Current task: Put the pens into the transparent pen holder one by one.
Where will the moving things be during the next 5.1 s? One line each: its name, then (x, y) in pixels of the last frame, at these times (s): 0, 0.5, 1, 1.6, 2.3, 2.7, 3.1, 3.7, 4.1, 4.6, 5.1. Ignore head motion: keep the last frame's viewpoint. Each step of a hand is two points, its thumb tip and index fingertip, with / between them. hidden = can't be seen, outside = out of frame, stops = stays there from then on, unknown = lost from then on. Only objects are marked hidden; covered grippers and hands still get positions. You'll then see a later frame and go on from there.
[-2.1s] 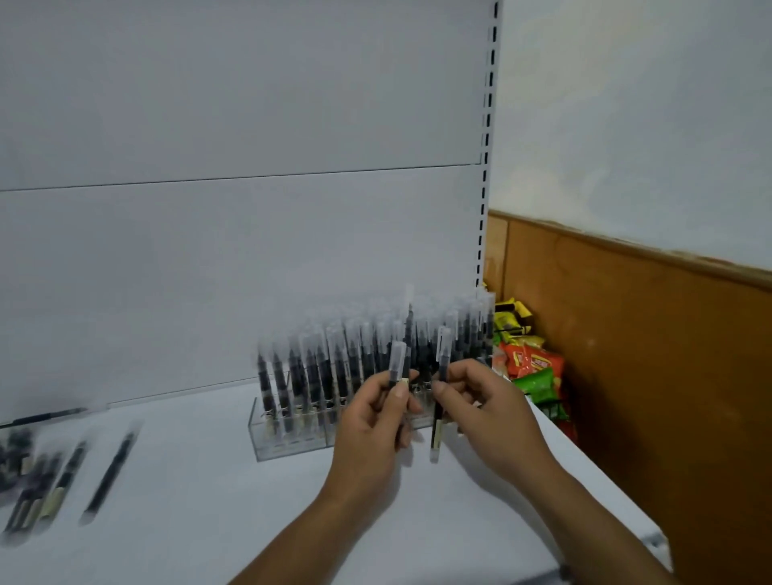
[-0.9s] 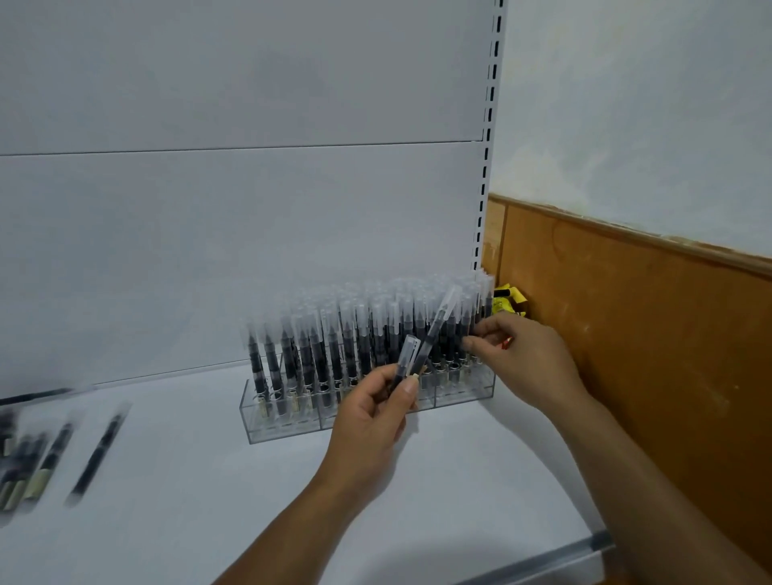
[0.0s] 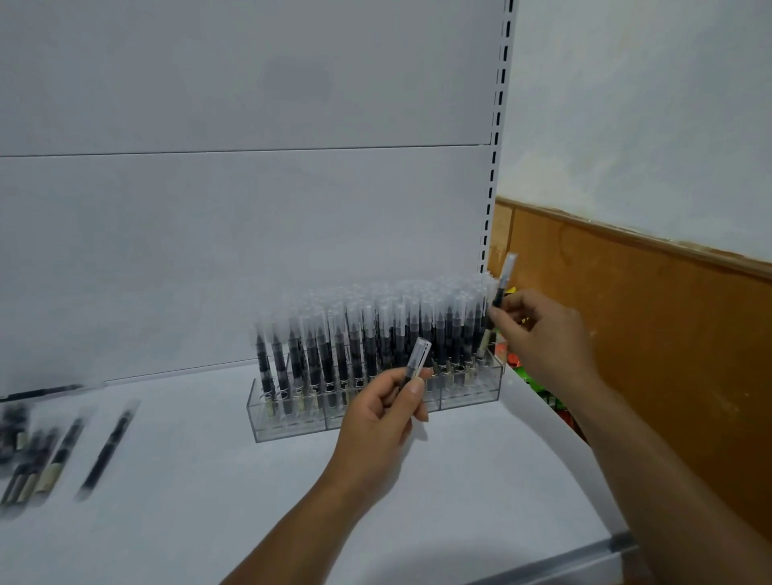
black pen with clear cap: (496, 308) (484, 335) hidden hidden hidden hidden hidden hidden hidden hidden hidden
black pen with clear cap: (407, 378) (408, 381) (404, 380) (315, 356) (252, 385) (233, 387) hidden hidden hidden hidden hidden
black pen with clear cap: (109, 451) (109, 451) (109, 451) (109, 451) (109, 451) (109, 451) (105, 445) (135, 445) (132, 436) (246, 417) (302, 337)
black pen with clear cap: (60, 456) (60, 456) (60, 456) (60, 456) (60, 456) (60, 456) (60, 456) (77, 432) (79, 422) (177, 369) (247, 402)
black pen with clear cap: hidden hidden hidden hidden hidden hidden hidden hidden hidden (166, 390) (231, 417)
left hand: (419, 381)/(434, 369) (425, 388)/(435, 377) (418, 383)/(434, 383) (234, 398)/(224, 366) (274, 421)/(260, 388) (218, 423)/(212, 384) (20, 459)/(21, 456) (63, 433)/(48, 438) (56, 435)/(34, 449) (179, 384)/(184, 384) (248, 414)/(252, 404)
right hand: (490, 306)/(495, 309) (477, 346)/(478, 356) (414, 365)/(416, 372) (329, 321)/(335, 329) (250, 361)/(260, 367) (214, 406)/(231, 415) (46, 489)/(77, 469) (135, 449)/(144, 444) (139, 449)/(144, 447) (223, 411)/(224, 410) (289, 336)/(291, 332)

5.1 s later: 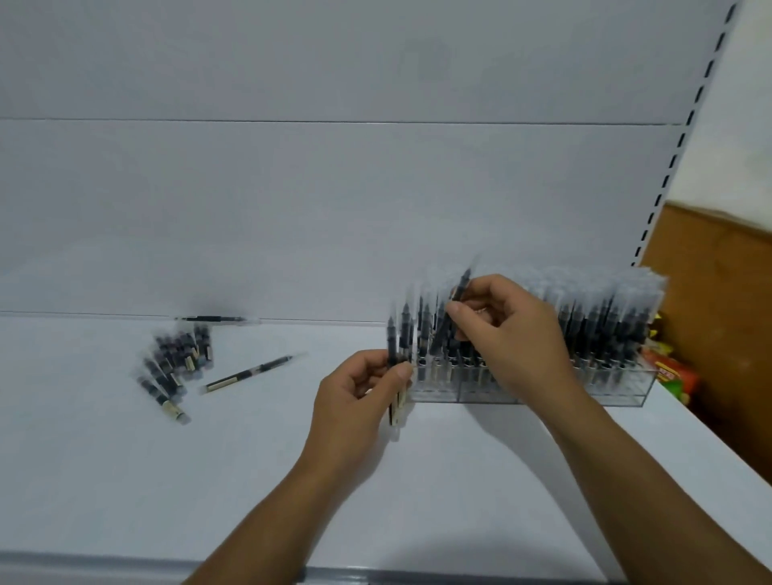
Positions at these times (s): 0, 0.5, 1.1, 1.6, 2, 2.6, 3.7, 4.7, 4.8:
black pen with clear cap: (454, 306) (425, 343) hidden hidden hidden hidden hidden hidden hidden
black pen with clear cap: (405, 356) (410, 351) (421, 352) (450, 314) (452, 322) hidden hidden hidden hidden
black pen with clear cap: (392, 365) (396, 373) (406, 374) (402, 371) (405, 371) (410, 370) (455, 340) hidden hidden
black pen with clear cap: (251, 372) (251, 372) (251, 372) (251, 372) (251, 372) (251, 372) (251, 372) (230, 377) (233, 375)
left hand: (405, 367)/(412, 358) (411, 371)/(415, 364) (420, 380)/(424, 371) (417, 379)/(420, 371) (418, 380)/(421, 373) (420, 379)/(427, 375) (434, 400)/(400, 338) (222, 364)/(190, 339) (229, 367)/(196, 341)
right hand: (450, 302)/(455, 298) (424, 347)/(427, 343) (417, 345)/(427, 341) (450, 294)/(461, 295) (446, 302)/(460, 306) (415, 365)/(419, 364) (444, 330)/(466, 343) (218, 410)/(238, 360) (216, 410)/(236, 366)

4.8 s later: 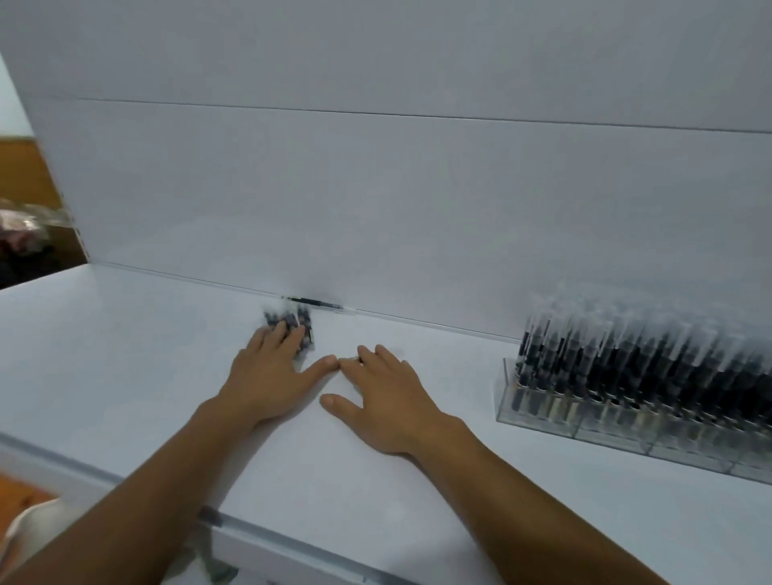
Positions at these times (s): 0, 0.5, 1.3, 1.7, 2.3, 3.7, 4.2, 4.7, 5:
black pen with clear cap: (341, 363) (361, 388) (381, 399) (383, 405) (391, 388) (627, 381) hidden hidden hidden
black pen with clear cap: hidden hidden hidden hidden (318, 312) (586, 352) (618, 362) (684, 348) (637, 378)
black pen with clear cap: hidden hidden (284, 390) (279, 390) (291, 370) (412, 375) stops
left hand: (335, 354)/(303, 323) (341, 369)/(347, 350) (308, 342)/(275, 344) (303, 362)/(287, 364) (328, 318)/(325, 316) (581, 376)/(579, 363) (603, 396)/(593, 363) (595, 401)/(583, 363) (592, 404)/(584, 363)
right hand: (323, 395)/(339, 354) (353, 373)/(360, 375) (363, 373)/(385, 386) (364, 380)/(381, 390) (382, 369)/(387, 362) (600, 365)/(621, 375) (620, 366)/(619, 375) (685, 327)/(696, 337) (621, 366)/(639, 374)

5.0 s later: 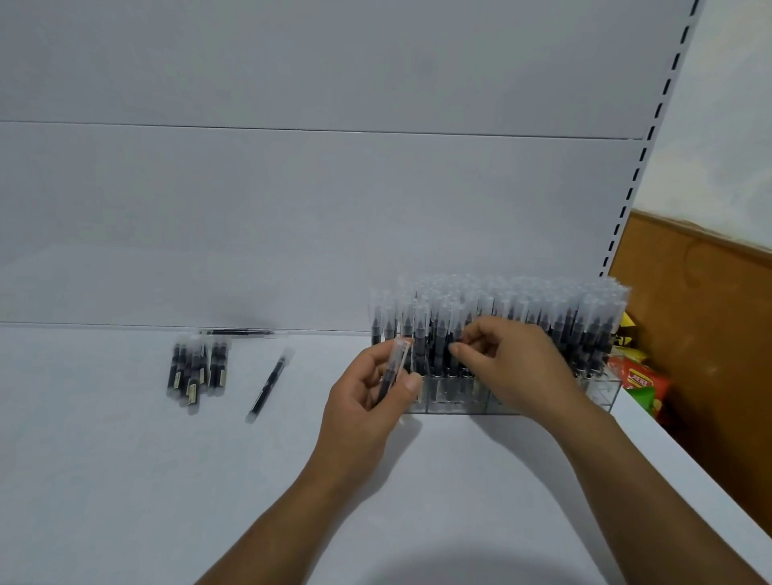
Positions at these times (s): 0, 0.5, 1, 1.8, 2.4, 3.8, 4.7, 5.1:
black pen with clear cap: (387, 380) (394, 387) (449, 350) (480, 344) hidden hidden hidden hidden
black pen with clear cap: (269, 385) (269, 385) (269, 385) (269, 385) (269, 385) (256, 377) (512, 340) (508, 323)
black pen with clear cap: hidden hidden hidden hidden hidden (161, 363) (419, 337) (431, 364)
black pen with clear cap: hidden hidden hidden hidden hidden (172, 365) (433, 341) (444, 368)
left hand: (412, 380)/(410, 345) (419, 377)/(421, 343) (425, 387)/(405, 348) (394, 371)/(364, 342) (337, 332)/(326, 320) (173, 366)/(165, 382) (439, 358)/(441, 363) (448, 385)/(443, 393)
right hand: (447, 342)/(458, 346) (407, 374)/(412, 385) (471, 323)/(470, 337) (468, 331)/(486, 338) (397, 382)/(401, 397) (266, 377)/(265, 385) (504, 348)/(516, 337) (502, 326)/(509, 328)

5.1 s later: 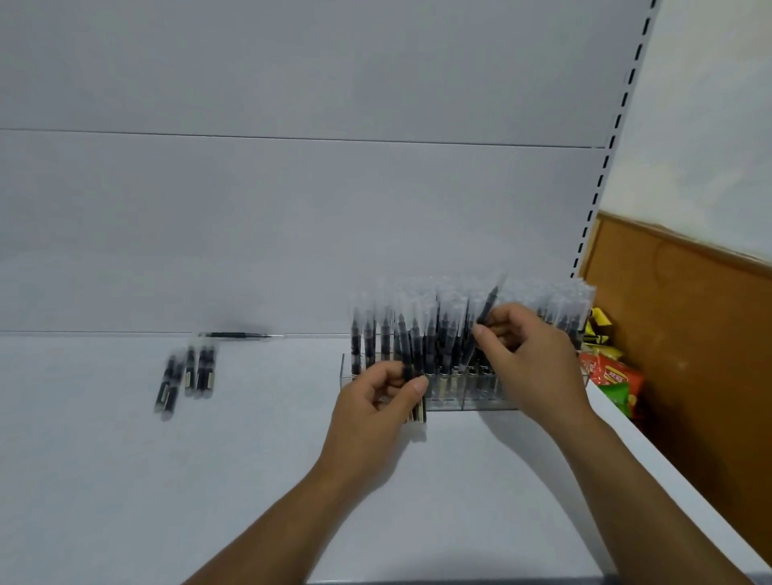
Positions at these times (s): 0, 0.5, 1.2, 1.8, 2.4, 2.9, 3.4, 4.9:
black pen with clear cap: (481, 322) (463, 352) hidden hidden hidden hidden hidden hidden
black pen with clear cap: (408, 362) (417, 365) (422, 366) (424, 369) (454, 364) (505, 327) (498, 356) hidden
black pen with clear cap: (420, 365) (427, 368) (491, 331) (478, 347) hidden hidden hidden hidden
left hand: (424, 382)/(419, 389) (431, 388)/(427, 386) (435, 391)/(438, 385) (437, 396)/(441, 390) (455, 405)/(456, 390) (442, 421)/(436, 382) (443, 422)/(437, 381) (173, 365)/(159, 376)
right hand: (475, 325)/(482, 327) (453, 355)/(464, 358) (492, 326)/(491, 329) (475, 339)/(479, 341) (444, 377)/(450, 387) (503, 318)/(506, 323) (492, 357)/(495, 361) (233, 367)/(242, 381)

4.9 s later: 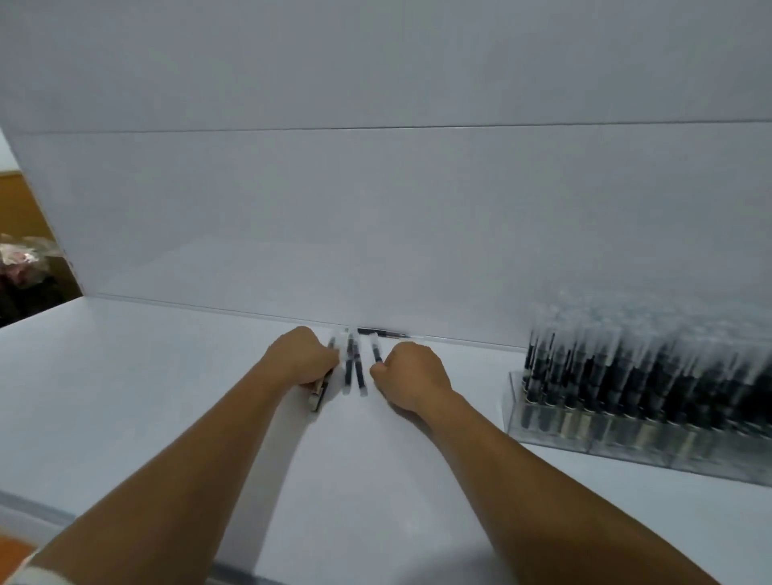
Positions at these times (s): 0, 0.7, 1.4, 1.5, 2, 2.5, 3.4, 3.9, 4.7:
black pen with clear cap: (379, 361) (718, 469) outside outside hidden hidden hidden hidden hidden
black pen with clear cap: (323, 380) (595, 409) (759, 454) (758, 453) (764, 454) outside hidden hidden hidden
black pen with clear cap: hidden (611, 416) (739, 429) (738, 429) (741, 432) (742, 437) (766, 441) outside outside
left hand: (328, 356)/(319, 366) (612, 393)/(605, 392) (770, 447)/(759, 440) (771, 447)/(753, 436) (768, 447)/(753, 436) (762, 450)/(764, 447) outside (758, 494)/(723, 432) (742, 496)/(717, 430)
right hand: (383, 366)/(395, 383) (660, 458)/(673, 460) outside outside outside outside outside outside outside

